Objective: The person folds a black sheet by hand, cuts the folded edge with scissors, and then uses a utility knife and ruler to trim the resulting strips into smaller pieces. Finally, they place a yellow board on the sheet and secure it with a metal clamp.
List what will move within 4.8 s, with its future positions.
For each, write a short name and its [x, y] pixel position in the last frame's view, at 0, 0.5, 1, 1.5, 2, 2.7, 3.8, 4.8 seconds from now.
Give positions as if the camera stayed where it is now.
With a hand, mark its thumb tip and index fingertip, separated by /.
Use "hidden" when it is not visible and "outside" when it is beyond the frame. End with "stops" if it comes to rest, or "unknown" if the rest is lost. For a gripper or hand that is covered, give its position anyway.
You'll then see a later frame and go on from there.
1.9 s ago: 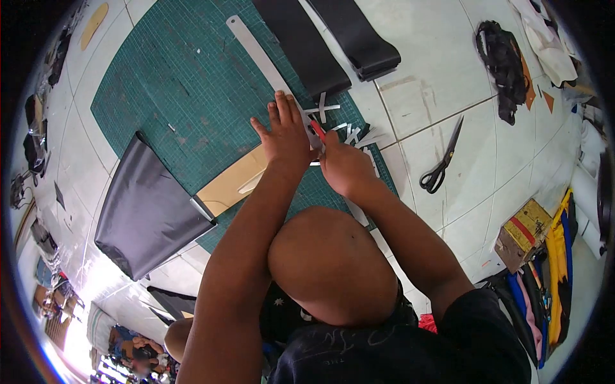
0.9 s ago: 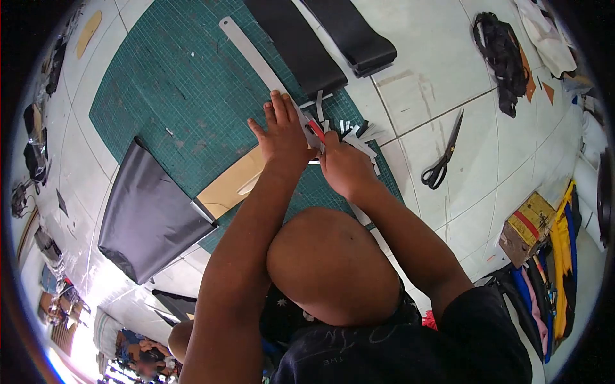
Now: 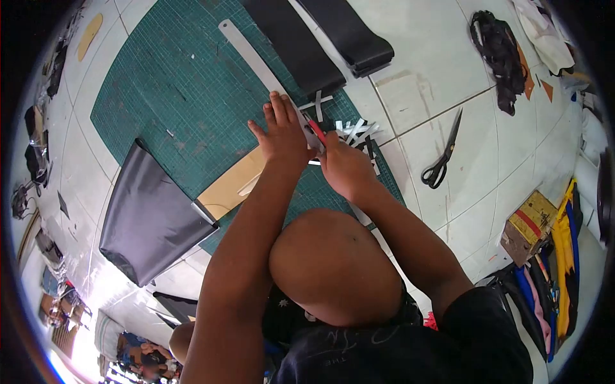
red utility knife: [316, 130] [345, 171] [316, 131] [344, 171] [317, 132] [326, 142] [317, 134] [316, 130]
right hand: [324, 154]/[332, 146] [353, 190]/[360, 179] [326, 157]/[333, 147] [352, 191]/[360, 183] [325, 157]/[333, 147] [333, 165]/[341, 157] [326, 157]/[334, 151] [324, 156]/[333, 146]

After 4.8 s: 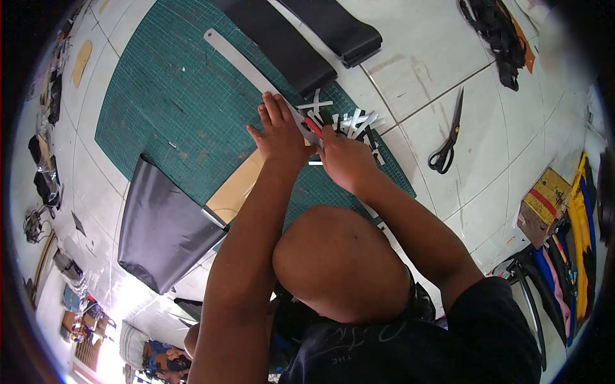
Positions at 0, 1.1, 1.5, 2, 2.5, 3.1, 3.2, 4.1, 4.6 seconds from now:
red utility knife: [312, 126] [386, 138] [349, 167] [410, 148] [331, 137] [383, 154] [386, 159] [342, 159] [337, 155]
long metal ruler: [292, 112] [302, 125] [304, 128] [316, 143] [311, 149] [315, 155] stops
pile of black and white offcut strips: [357, 126] [395, 110] [392, 124] [400, 126] stops
left hand: [314, 148]/[275, 97] [313, 151]/[276, 98] [312, 152]/[276, 102] [317, 160]/[313, 132] [318, 162]/[308, 139] [326, 150]/[324, 132] [328, 146]/[328, 133] [333, 134]/[326, 127] [332, 133]/[322, 123]
right hand: [324, 151]/[332, 140] [367, 146]/[381, 141] [332, 176]/[353, 161] [399, 148]/[413, 146] [332, 150]/[342, 137] [370, 162]/[378, 155] [375, 168]/[383, 158] [348, 174]/[354, 167] [347, 175]/[352, 166]

